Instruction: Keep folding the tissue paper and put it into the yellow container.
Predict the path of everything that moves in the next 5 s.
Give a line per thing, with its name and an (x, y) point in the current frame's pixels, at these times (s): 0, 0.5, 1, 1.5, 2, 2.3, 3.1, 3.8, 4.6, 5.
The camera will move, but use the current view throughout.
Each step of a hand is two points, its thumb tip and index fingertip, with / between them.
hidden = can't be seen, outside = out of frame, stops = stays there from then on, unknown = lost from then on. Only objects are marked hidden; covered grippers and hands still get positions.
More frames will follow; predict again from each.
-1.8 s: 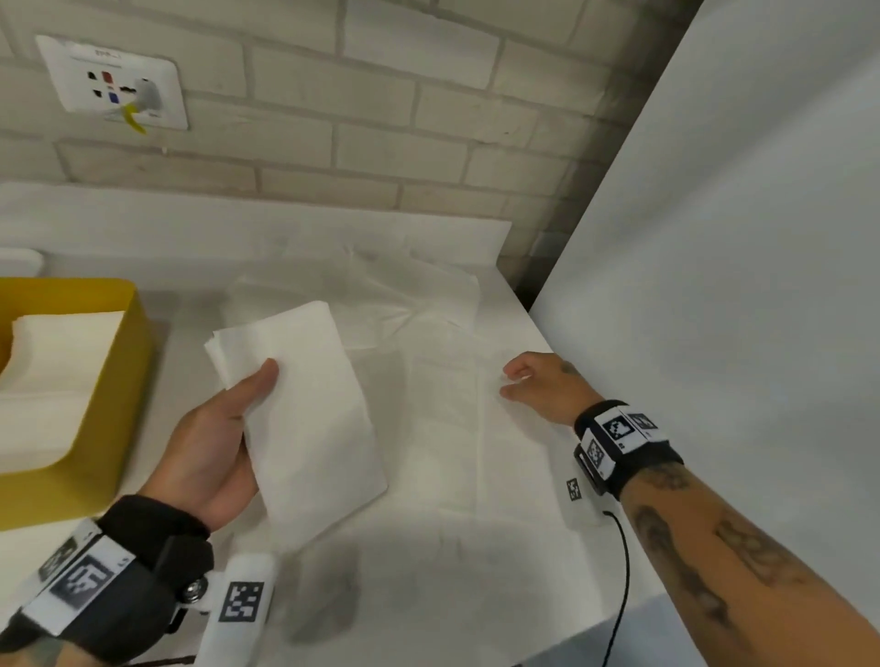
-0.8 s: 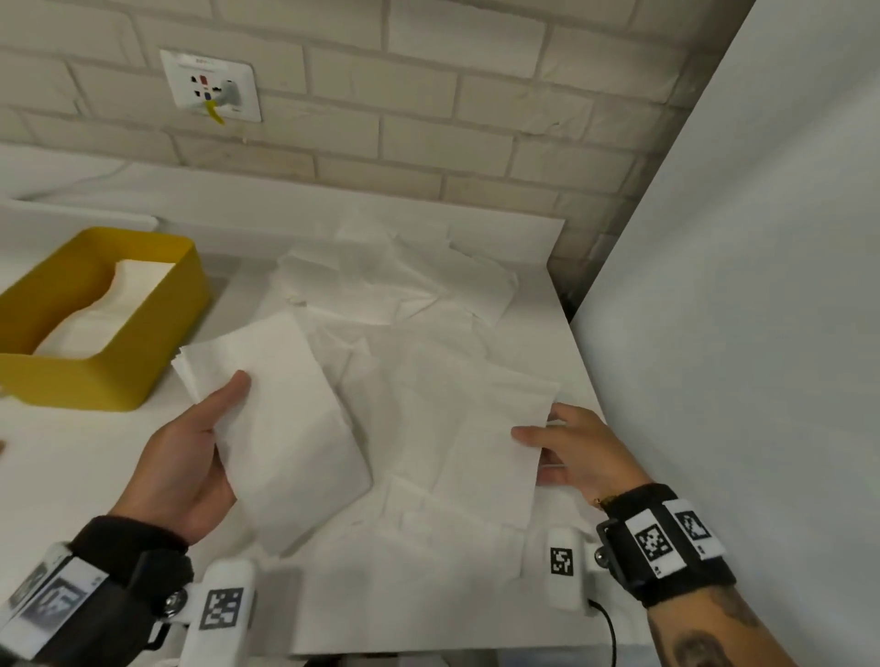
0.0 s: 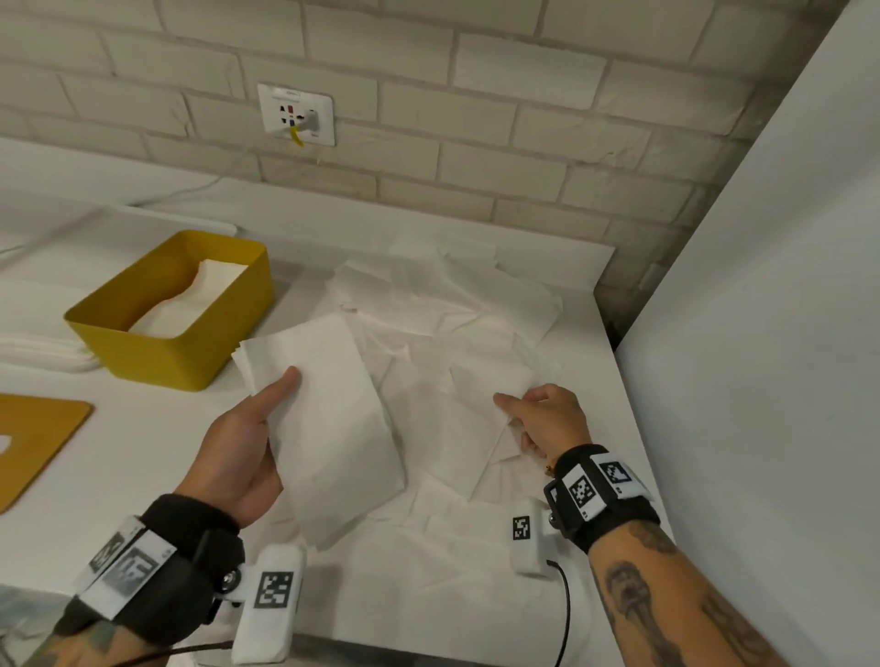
stack of folded white tissues: (327, 424) (308, 400) (330, 353) (354, 377) (348, 375) (338, 369) (340, 381) (327, 410) (330, 389) (345, 383)
white tissue sheet: (474, 424) (464, 425) (372, 288) (346, 324) hidden hidden hidden hidden hidden hidden
white tissue sheet: hidden hidden hidden hidden hidden (476, 406) (450, 364) (377, 350) (395, 379) (348, 381)
left hand: (295, 370)/(316, 364) (279, 344)/(298, 338) (317, 307)/(344, 314) (308, 281)/(375, 310) (338, 310)/(366, 325) (321, 306)/(345, 314) (324, 320)/(352, 328) (321, 335)/(350, 340) (318, 339)/(345, 339) (342, 340)/(367, 335)
right hand: (495, 393)/(520, 404) (491, 404)/(514, 406) (423, 302)/(420, 285) (384, 316)/(382, 318) (345, 395)/(369, 370) (502, 396)/(512, 412) (477, 318)/(478, 288) (439, 349)/(436, 307) (433, 360)/(453, 331) (372, 338)/(391, 343)

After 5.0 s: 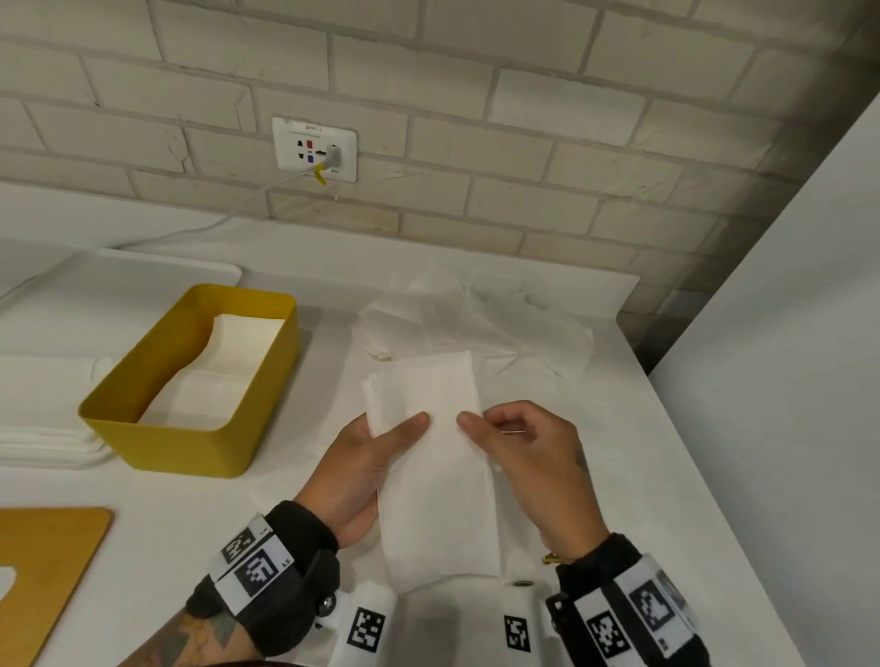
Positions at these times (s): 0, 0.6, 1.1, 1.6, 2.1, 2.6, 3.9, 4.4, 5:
stack of folded white tissues: (433, 468) (435, 466) (408, 473) (414, 454) (421, 462) (413, 451) (415, 455) (420, 377) (430, 399)
white tissue sheet: (440, 468) (437, 463) (467, 449) (459, 517) outside outside hidden hidden hidden
left hand: (425, 419)/(441, 404) (381, 387)/(418, 395) (369, 386)/(406, 396) (378, 391)/(414, 406) (362, 411)/(404, 421) (360, 407)/(401, 418) (388, 389)/(410, 396) (402, 369)/(388, 333) (399, 442)/(396, 382)
right hand: (465, 417)/(479, 417) (481, 417)/(481, 418) (512, 401)/(509, 410) (517, 384)/(501, 388) (478, 551)/(432, 538) (396, 649)/(394, 620) (428, 491)/(431, 485) (449, 382)/(442, 356) (438, 411)/(425, 380)

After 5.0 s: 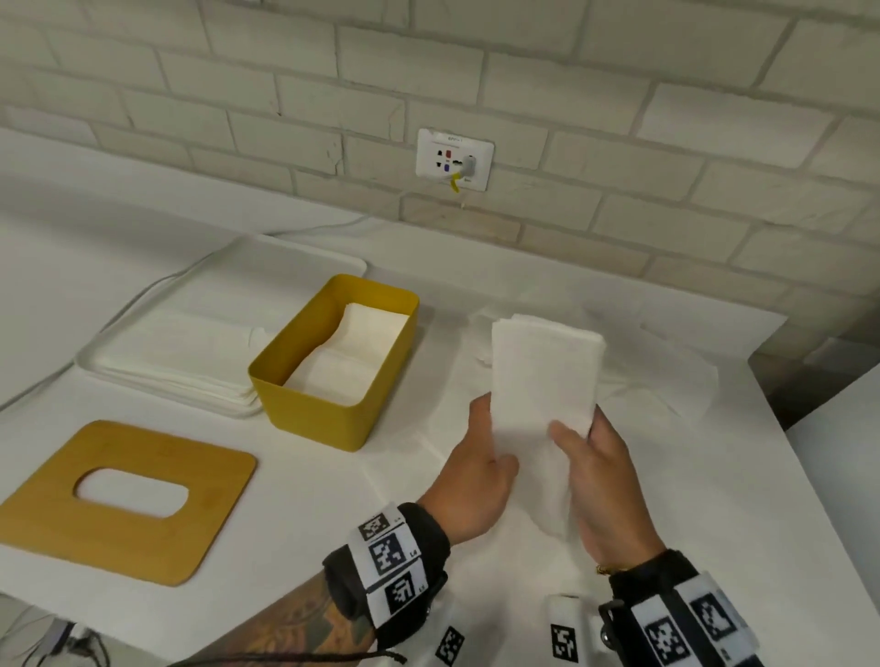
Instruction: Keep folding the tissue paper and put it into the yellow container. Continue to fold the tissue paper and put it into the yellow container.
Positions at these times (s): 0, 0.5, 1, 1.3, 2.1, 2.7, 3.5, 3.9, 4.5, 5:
stack of folded white tissues: (543, 413) (362, 289) (359, 352) (355, 352) (348, 353) stops
stack of folded white tissues: hidden hidden hidden hidden hidden (538, 511) (592, 514) (589, 522) (548, 506) (546, 492)
left hand: (508, 450)/(511, 390) (306, 306)/(304, 248) (303, 369)/(328, 370) (327, 366)/(344, 368) (436, 415)/(432, 420) (489, 482)/(468, 424) (497, 462)/(502, 456) (546, 563)/(564, 527) (554, 577)/(545, 515) (507, 390)/(548, 420)
right hand: (552, 426)/(543, 393) (422, 246)/(412, 243) (396, 304)/(394, 302) (369, 301)/(369, 293) (498, 361)/(482, 358) (599, 509)/(623, 510) (658, 522)/(666, 497) (641, 499)/(651, 460) (575, 476)/(582, 490) (580, 447)/(582, 423)

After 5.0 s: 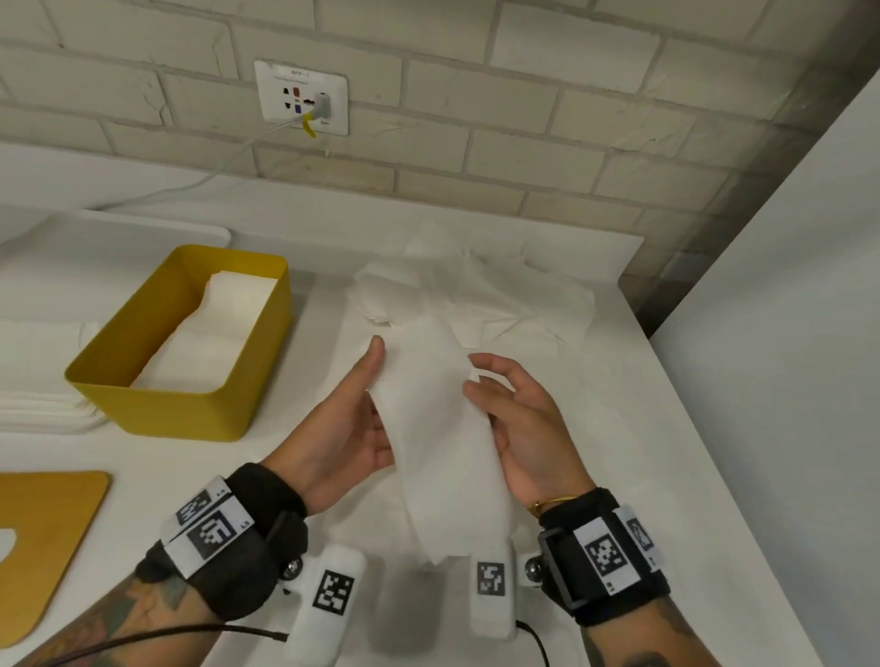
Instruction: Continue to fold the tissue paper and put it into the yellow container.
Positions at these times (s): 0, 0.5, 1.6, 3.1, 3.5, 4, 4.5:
stack of folded white tissues: (440, 437) (379, 431) (386, 474) (386, 470) (377, 471) stops
white tissue sheet: hidden (513, 419) (565, 457) (385, 470) hidden hidden hidden
left hand: (381, 344)/(433, 367) (357, 362)/(376, 358) (376, 444)/(383, 419) (325, 395)/(368, 404) (354, 418)/(379, 414) stops
right hand: (466, 387)/(467, 363) (453, 500)/(456, 480) (583, 458)/(582, 425) (400, 425)/(412, 404) (390, 480)/(410, 431) (489, 409)/(505, 385) (518, 397)/(509, 409)

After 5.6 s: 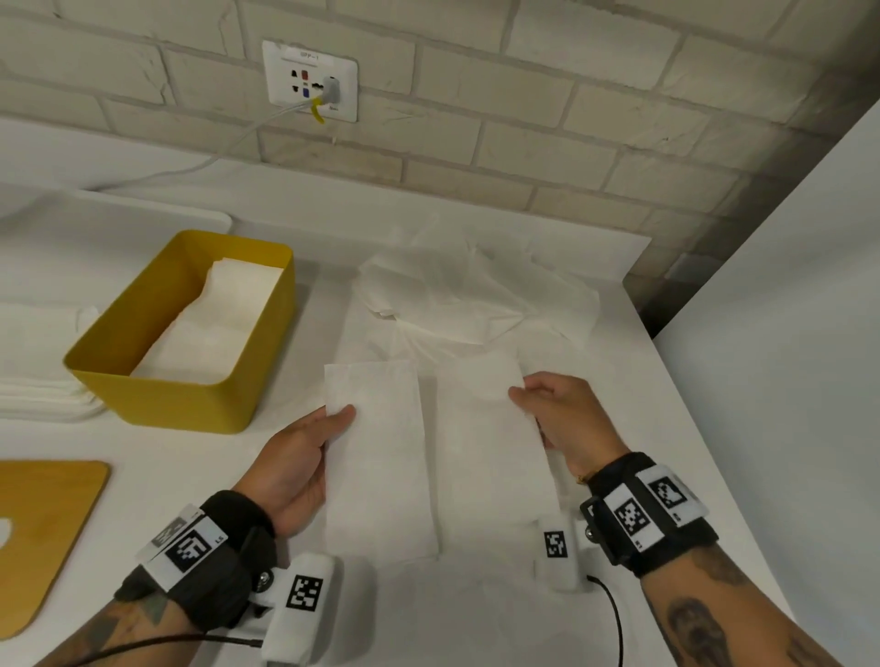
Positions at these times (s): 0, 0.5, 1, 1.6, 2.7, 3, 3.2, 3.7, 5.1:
stack of folded white tissues: (378, 461) (350, 489) (380, 471) stops
white tissue sheet: (492, 440) (392, 442) (380, 471) hidden hidden hidden hidden hidden hidden
white tissue sheet: hidden hidden hidden (535, 442) (522, 430) (604, 413) (572, 404) (508, 476) (512, 436)
right hand: (511, 391)/(509, 400) (414, 413)/(411, 400) (407, 418)/(411, 411) (555, 399)/(573, 401) (565, 396)/(574, 411) (648, 330)/(638, 340) (575, 349)/(560, 349) (493, 422)/(516, 413) (498, 400)/(499, 401)

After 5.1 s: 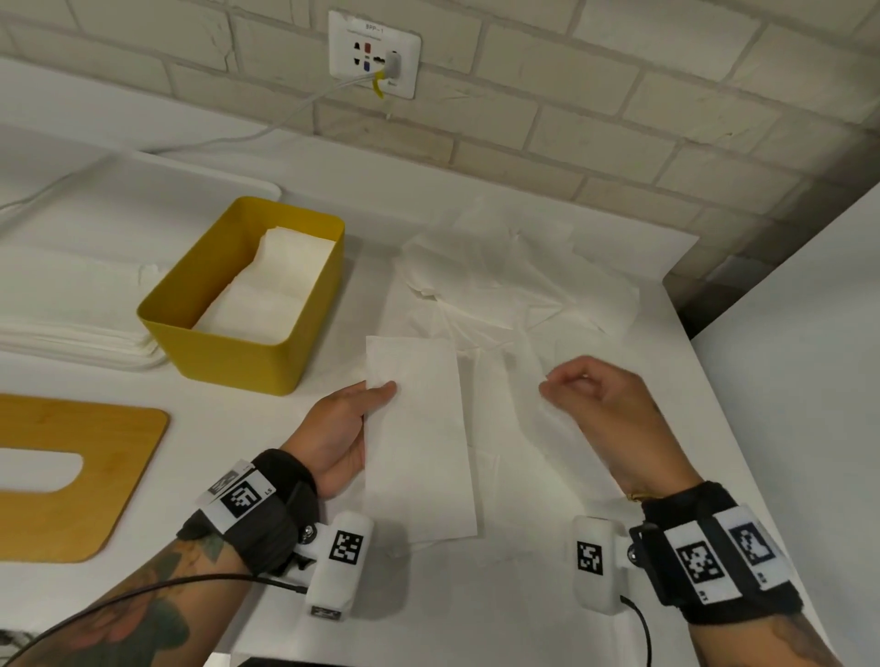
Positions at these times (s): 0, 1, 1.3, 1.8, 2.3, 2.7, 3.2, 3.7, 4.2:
stack of folded white tissues: (418, 437) (417, 431) (419, 430) (432, 377) (447, 375) (447, 316) (450, 336) (293, 188) (277, 270)
white tissue sheet: (557, 419) (417, 429) (420, 425) hidden hidden hidden hidden hidden hidden
left hand: (395, 388)/(416, 386) (398, 384)/(417, 385) (407, 382)/(426, 380) (420, 330)/(437, 318) (419, 325)/(431, 326) (432, 323)/(422, 289) (427, 370)/(428, 325) (211, 230)/(203, 156) (213, 304)/(226, 296)
right hand: (543, 384)/(544, 384) (451, 408)/(456, 396) (467, 397)/(477, 389) (459, 469)/(457, 428) (494, 301)/(468, 328) (477, 332)/(466, 305) (464, 346)/(461, 316) (373, 158)/(376, 162) (323, 231)/(328, 212)

